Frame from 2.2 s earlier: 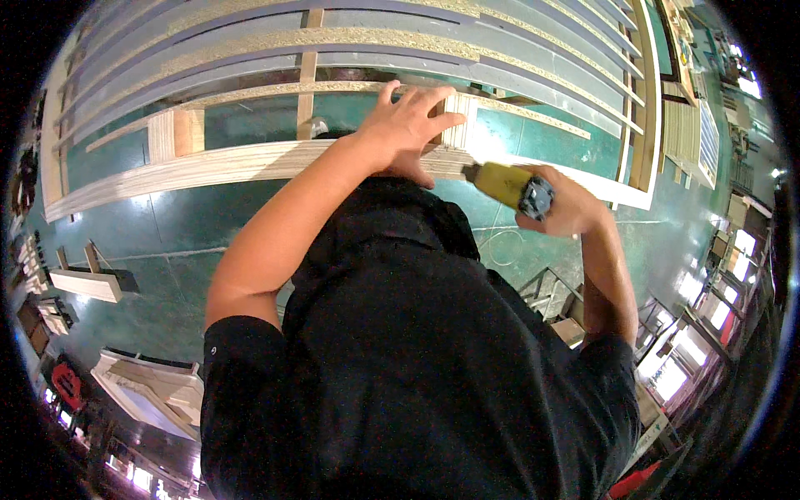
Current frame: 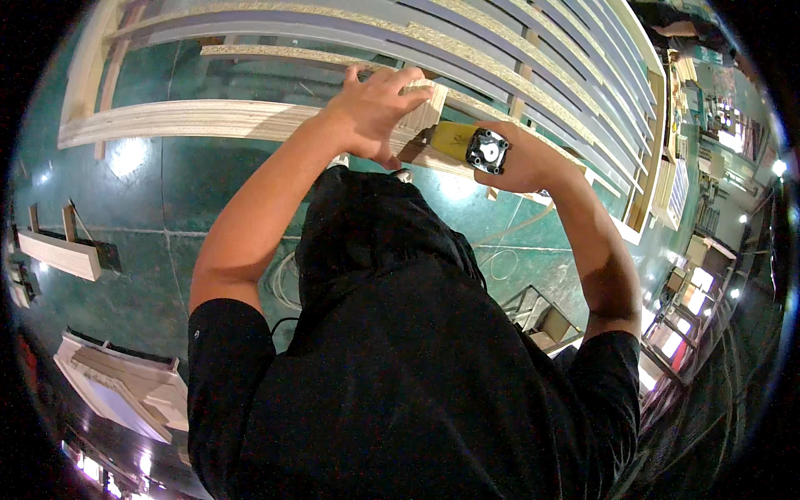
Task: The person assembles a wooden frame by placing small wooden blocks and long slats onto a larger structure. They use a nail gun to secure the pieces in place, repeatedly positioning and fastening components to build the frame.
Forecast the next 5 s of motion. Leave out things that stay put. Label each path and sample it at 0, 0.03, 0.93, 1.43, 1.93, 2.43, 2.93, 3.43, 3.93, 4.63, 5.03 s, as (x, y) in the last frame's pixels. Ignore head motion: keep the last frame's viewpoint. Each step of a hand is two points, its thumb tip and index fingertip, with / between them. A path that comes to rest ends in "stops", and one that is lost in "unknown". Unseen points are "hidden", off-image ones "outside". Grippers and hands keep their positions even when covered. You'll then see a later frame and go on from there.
yellow and black nail gun: (468, 145) (469, 146) (439, 332) (468, 336) (437, 392) (444, 393) (462, 402) hidden hidden hidden hidden
left hand: (386, 163)/(431, 91) (385, 163)/(430, 91) (370, 116)/(403, 65) (349, 32)/(357, 18) (516, 150)/(520, 128) (484, 148)/(511, 118) (487, 154)/(520, 135) (477, 190)/(507, 146) (373, 164)/(389, 90) (381, 157)/(396, 93) (382, 155)/(415, 102)
right hand: (478, 176)/(469, 137) (478, 175)/(469, 137) (420, 325)/(420, 326) (445, 315)/(446, 313) (427, 382)/(424, 391) (427, 383)/(435, 394) (478, 319)/(488, 320) (546, 211)/(575, 186) (556, 215)/(577, 180) stops

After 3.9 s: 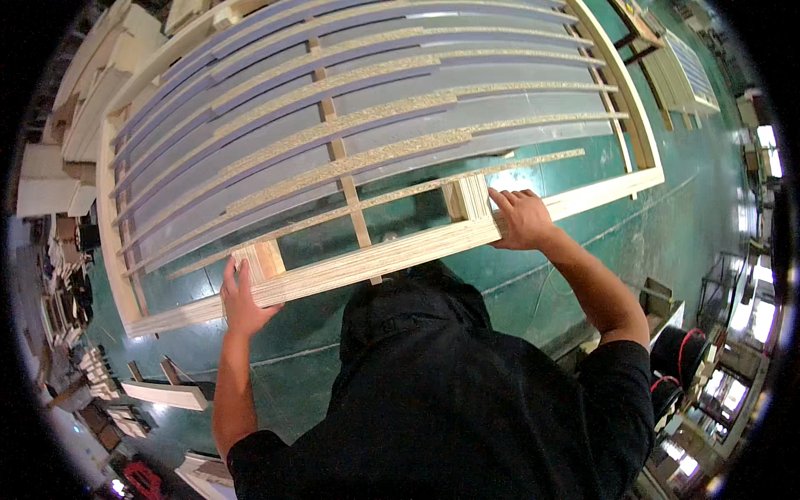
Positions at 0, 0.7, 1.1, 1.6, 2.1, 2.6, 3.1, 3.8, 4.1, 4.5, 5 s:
right hand: (494, 241)/(491, 187) (495, 233)/(491, 182) (495, 235)/(486, 183) (491, 235)/(490, 183) (491, 235)/(486, 184) (492, 238)/(485, 184) (490, 238)/(483, 184) (490, 238)/(482, 215) (483, 239)/(476, 215) stops

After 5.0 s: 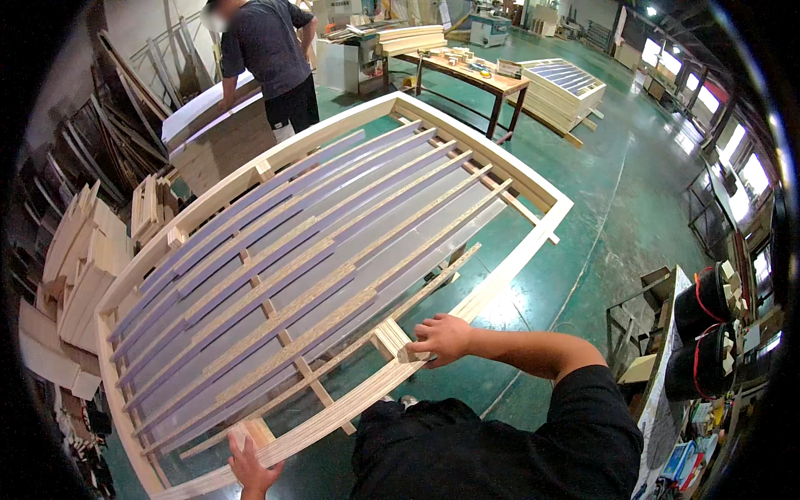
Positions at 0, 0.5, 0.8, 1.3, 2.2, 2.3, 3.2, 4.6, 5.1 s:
shorter thin lavender strip: hidden hidden hidden hidden hidden hidden hidden (279, 305) (276, 380)
left hand: (280, 466)/(247, 440) (281, 466)/(248, 439) (282, 466)/(249, 438) (282, 466)/(249, 440) (282, 464)/(250, 439) (282, 465)/(250, 439) (280, 464)/(247, 438) (279, 463)/(248, 437) (261, 405)/(248, 392)
right hand: (428, 367)/(406, 348) (431, 367)/(410, 348) (432, 364)/(413, 345) (431, 365)/(410, 342) (430, 362)/(411, 339) (429, 362)/(410, 339) (393, 394)/(370, 376) (321, 263)/(302, 257) (298, 361)/(277, 356)

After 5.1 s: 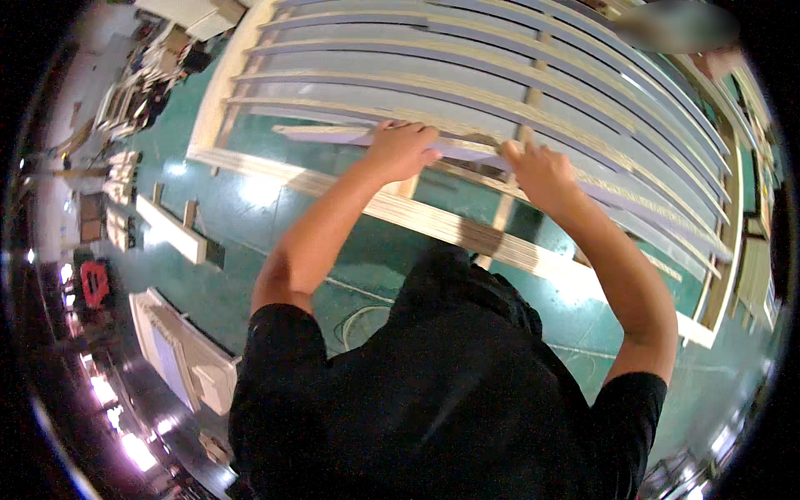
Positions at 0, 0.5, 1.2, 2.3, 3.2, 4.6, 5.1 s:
shorter thin lavender strip: (481, 156) (444, 155) (492, 169) (492, 170) (497, 169) (508, 181) (505, 167)
left hand: (435, 158)/(433, 133) (407, 157)/(391, 149) (318, 161)/(328, 136) (349, 145)/(350, 129) (349, 143)/(350, 132) (378, 136)/(372, 132) (389, 128)/(380, 127)
right hand: (524, 169)/(512, 144) (472, 178)/(467, 157) (573, 196)/(569, 167) (627, 251)/(631, 236) (626, 245)/(629, 237) (643, 240)/(637, 226) (626, 210)/(631, 205)

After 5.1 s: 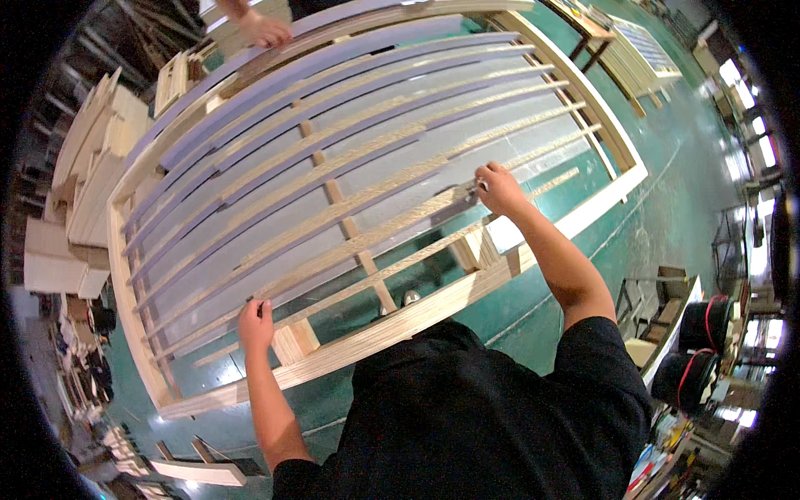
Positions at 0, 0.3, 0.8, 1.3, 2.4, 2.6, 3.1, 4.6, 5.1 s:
long thin lavender strip: hidden hidden (362, 220) (366, 242) (354, 247) (390, 227) (368, 243) (367, 231) (387, 228)
left hand: (267, 301)/(262, 304) (268, 301)/(263, 302) (343, 237)/(332, 201) (351, 242)/(352, 223) (348, 239)/(348, 246) (344, 262)/(339, 235) (363, 250)/(358, 236) (360, 244)/(358, 219) (308, 284)/(288, 269)
right hand: (480, 186)/(480, 178) (479, 184)/(478, 167) (433, 191)/(422, 166) (444, 200)/(436, 185) (434, 213)/(433, 201) (430, 215)/(429, 199) (444, 208)/(452, 183) (482, 195)/(491, 196) (461, 210)/(473, 199)

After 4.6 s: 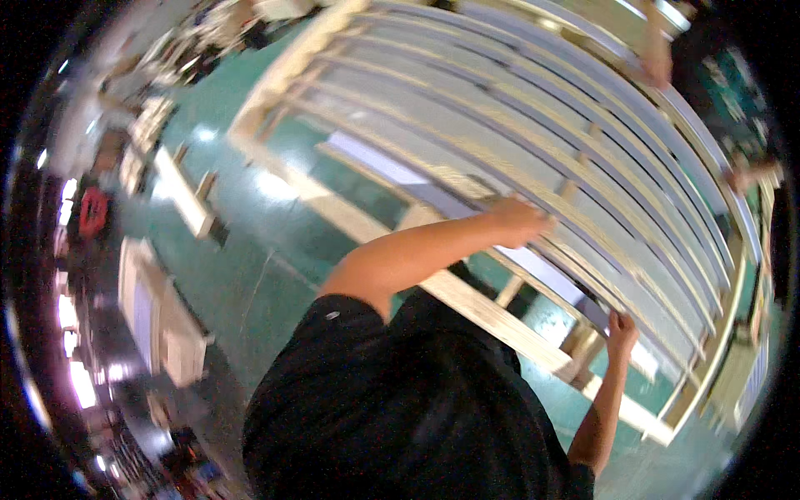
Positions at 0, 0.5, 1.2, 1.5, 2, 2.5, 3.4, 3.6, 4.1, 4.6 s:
shorter thin lavender strip: (519, 254) (519, 254) (519, 254) (519, 254) (519, 254) (519, 254) (498, 246) (502, 251) stops
long thin lavender strip: (538, 237) (557, 256) (551, 254) (549, 252) (541, 243) (530, 243) (517, 238) stops
left hand: (528, 240)/(546, 224) (469, 215)/(466, 188) (434, 190)/(446, 170) (433, 188)/(446, 169) (439, 193)/(450, 175) (446, 197)/(455, 178) (375, 204)/(392, 176) (379, 203)/(396, 172) (381, 200)/(390, 178) (385, 188)/(392, 171)
right hand: (610, 312)/(612, 320) (598, 306)/(608, 309) (597, 303)/(609, 299) (601, 302)/(613, 300) (602, 302)/(610, 288) (606, 302)/(615, 285) (604, 330)/(608, 307) (606, 330)/(611, 317) (619, 333)/(620, 324) (626, 335)/(629, 329)

